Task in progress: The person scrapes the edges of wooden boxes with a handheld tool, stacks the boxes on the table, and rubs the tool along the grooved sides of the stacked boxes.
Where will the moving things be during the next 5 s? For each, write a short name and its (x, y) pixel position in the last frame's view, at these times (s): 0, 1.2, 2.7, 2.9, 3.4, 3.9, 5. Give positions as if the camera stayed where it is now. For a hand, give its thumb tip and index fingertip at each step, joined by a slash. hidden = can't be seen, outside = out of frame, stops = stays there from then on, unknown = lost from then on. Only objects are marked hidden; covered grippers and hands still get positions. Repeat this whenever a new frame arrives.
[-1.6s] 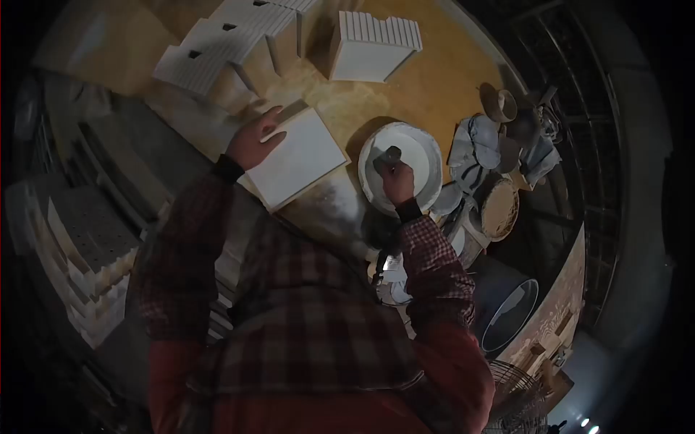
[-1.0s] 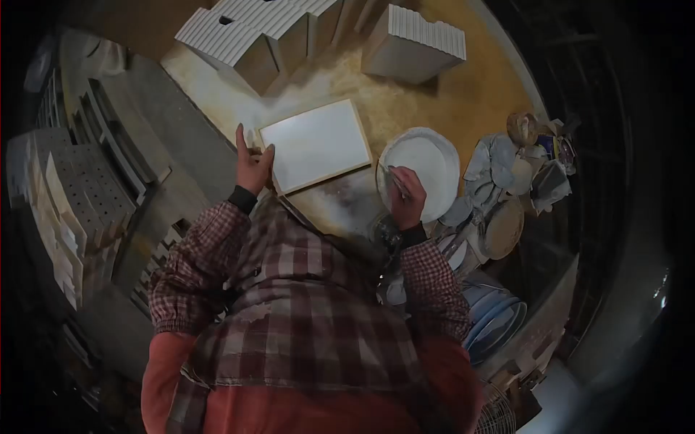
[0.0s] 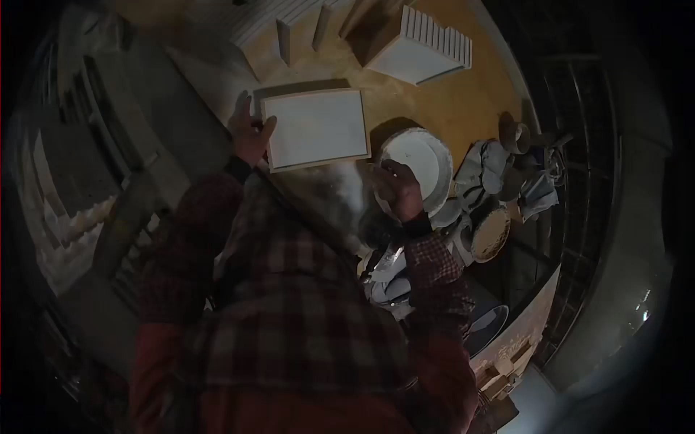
metal scraper blade: (382, 174) (287, 185) (269, 134) (269, 123) (268, 123) (360, 149) (349, 158)
wooden drawer box with white grooved front: (314, 128) (318, 130) (328, 132) (328, 131) (328, 133) (274, 141) (278, 144)
left hand: (276, 117)/(248, 91) (273, 136)/(252, 114) (275, 143)/(259, 113) (278, 141)/(259, 111) (278, 138)/(255, 109) (230, 123)/(222, 90) (236, 120)/(224, 99)
right hand: (385, 188)/(377, 169) (288, 203)/(278, 180) (283, 133)/(274, 113) (280, 127)/(267, 106) (276, 126)/(266, 114) (357, 149)/(353, 134) (354, 159)/(339, 143)

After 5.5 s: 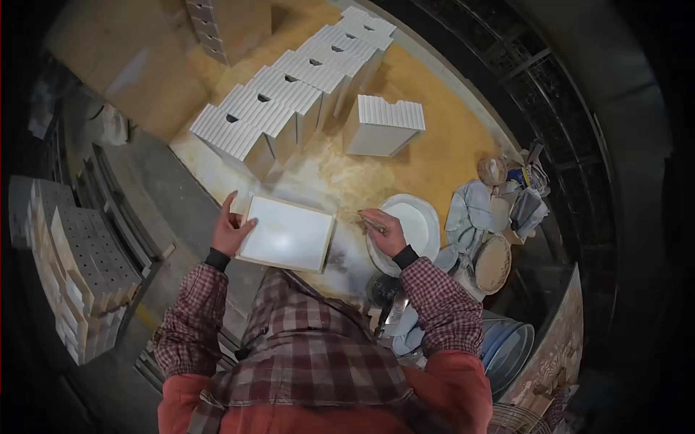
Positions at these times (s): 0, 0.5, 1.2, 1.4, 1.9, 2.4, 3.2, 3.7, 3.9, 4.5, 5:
metal scraper blade: (372, 224) (429, 222) (437, 219) (433, 219) (438, 227) (440, 222) (348, 239) (343, 226) (338, 229) (342, 223) hidden
wooden drawer box with white grooved front: (286, 233) (383, 162) (387, 145) (387, 144) (421, 131) (432, 122) (426, 117) stops
wooden drawer box with white grooved front: (383, 124) (383, 124) (388, 115) (390, 114) (429, 103) (438, 90) stops
row of white grooved drawer boxes: (299, 87) (299, 87) (299, 87) (299, 87) (299, 87) (299, 87) (299, 87) (317, 87) (320, 95) (323, 99) (331, 87)
left hand: (254, 220)/(234, 190) (383, 173)/(413, 152) (375, 154)/(416, 119) (381, 155)/(423, 121) (412, 134)/(454, 119) (423, 122)/(459, 106) (237, 198)/(243, 194) (230, 114)/(247, 108) (238, 117)/(251, 107) (251, 84)/(264, 79) (343, 11)/(347, 9)
right hand: (369, 225)/(362, 212) (423, 223)/(422, 212) (434, 221)/(432, 212) (430, 220)/(430, 211) (435, 226)/(432, 219) (437, 215)/(435, 207) (350, 235)/(341, 241) (343, 224)/(334, 232) (330, 225)/(329, 230) (345, 215)/(322, 222) (388, 80)/(390, 81)

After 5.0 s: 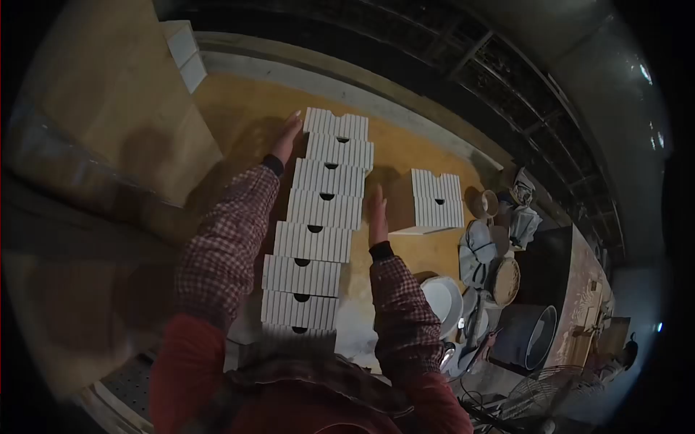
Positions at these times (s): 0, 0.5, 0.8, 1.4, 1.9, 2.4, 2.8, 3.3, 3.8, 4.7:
metal scraper blade: hidden hidden hidden (387, 319) (387, 319) (387, 319) (386, 320) (387, 329) (390, 301) (391, 279)
wooden drawer box with white grooved front: (429, 215) (429, 215) (429, 215) (436, 217) (439, 215) (407, 151) (408, 139) stops
wooden drawer box with white grooved front: (431, 187) (431, 187) (431, 187) (443, 185) (447, 183) (414, 119) (411, 116) stops
row of white grooved drawer boxes: (321, 213) (319, 219) (316, 220) (311, 232) (311, 232) (311, 232) (302, 243) (302, 246) (323, 221) (321, 232)
left hand: (299, 121)/(299, 110) (309, 115)/(318, 113) (309, 116)/(316, 111) (425, 224)/(450, 188) (426, 212)/(459, 188) (391, 142)/(419, 117) (327, 158)/(335, 117) (291, 172)/(284, 134) (265, 246)/(280, 233) (266, 288)/(269, 266)
right hand: (384, 198)/(379, 185) (363, 166)/(347, 164) (362, 221)/(365, 203) (464, 313)/(466, 309) (467, 310)/(471, 307) (469, 297)/(464, 296) (384, 335)/(395, 314) (388, 330)/(390, 327) (392, 298)/(391, 298) (390, 281)/(382, 271)

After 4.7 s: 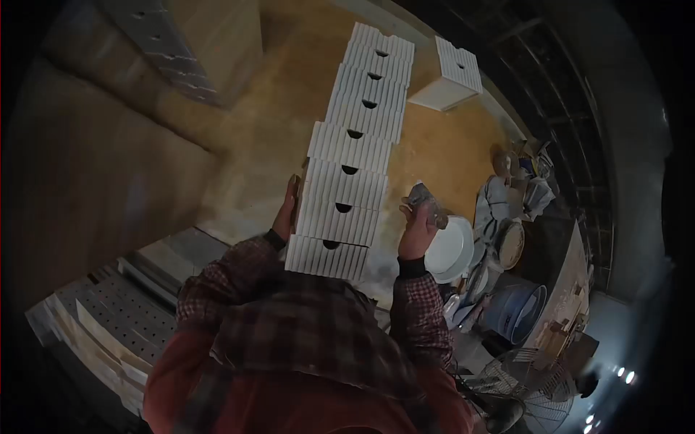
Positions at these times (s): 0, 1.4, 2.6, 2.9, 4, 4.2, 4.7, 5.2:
metal scraper blade: (425, 204) (446, 108) (426, 75) (417, 79) (413, 84) (416, 88) (429, 85) (427, 86)
row of white grooved drawer boxes: (352, 152) (363, 132) stops
left hand: (293, 199)/(296, 178) (398, 52)/(404, 43) (396, 60)/(403, 41) (395, 60)/(406, 44) (396, 58)/(406, 43) (395, 59)/(405, 44) (398, 62)/(408, 56) (397, 65)/(406, 62)
right hand: (425, 204)/(418, 194) (442, 105)/(434, 108) (425, 81)/(421, 60) (426, 82)/(418, 64) (422, 91)/(414, 69) (422, 92)/(416, 72) (431, 89)/(423, 70) (429, 91)/(423, 70)

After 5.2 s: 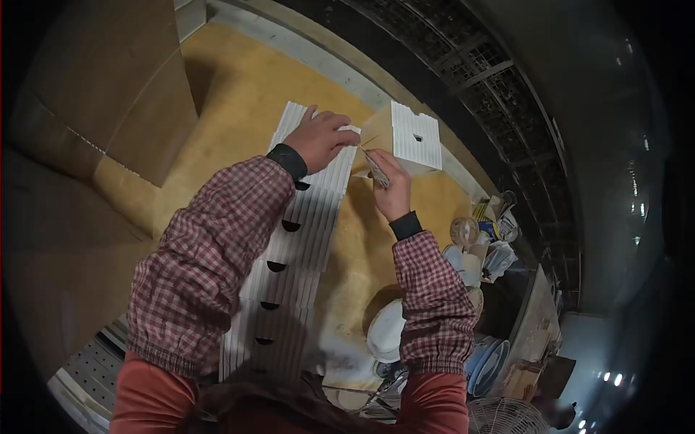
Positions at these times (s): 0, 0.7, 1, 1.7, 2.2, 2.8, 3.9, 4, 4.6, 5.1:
metal scraper blade: (376, 169) (360, 174) (390, 163) (385, 169) (357, 186) (369, 176) (368, 195) (371, 196) (359, 198) (360, 205)
right hand: (377, 177)/(371, 152) (367, 180)/(358, 156) (376, 170)/(373, 179) (374, 170)/(371, 160) (365, 193)/(363, 166) (372, 182)/(365, 159) (369, 198)/(360, 177) (367, 200)/(359, 179) (366, 202)/(354, 179) (365, 205)/(355, 184)

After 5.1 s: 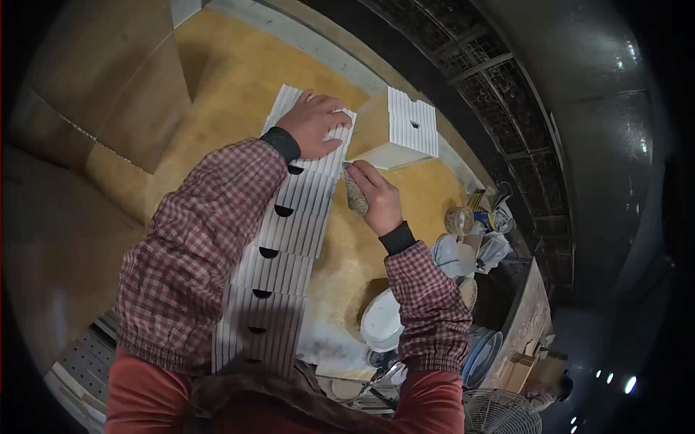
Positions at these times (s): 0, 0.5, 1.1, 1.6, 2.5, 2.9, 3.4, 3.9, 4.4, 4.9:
metal scraper blade: (355, 190) (370, 184) (374, 200) (339, 204) (350, 212) (357, 206) (404, 256) (387, 323) (384, 321) (380, 326)
left hand: (333, 139)/(344, 125) (332, 148)/(346, 127) (343, 156)/(352, 122) (346, 142)/(353, 116) (343, 143)/(353, 116) (343, 143)/(352, 116) (334, 123)/(320, 99) (351, 145)/(330, 120) (370, 161)/(348, 136) (379, 143)/(380, 110)
right hand: (360, 190)/(350, 169) (367, 187)/(356, 166) (373, 200)/(363, 178) (347, 208)/(344, 183) (356, 212)/(348, 191) (357, 206)/(349, 186) (402, 256)/(401, 242) (381, 324)/(383, 326) (377, 327)/(379, 330) (375, 328)/(373, 329)

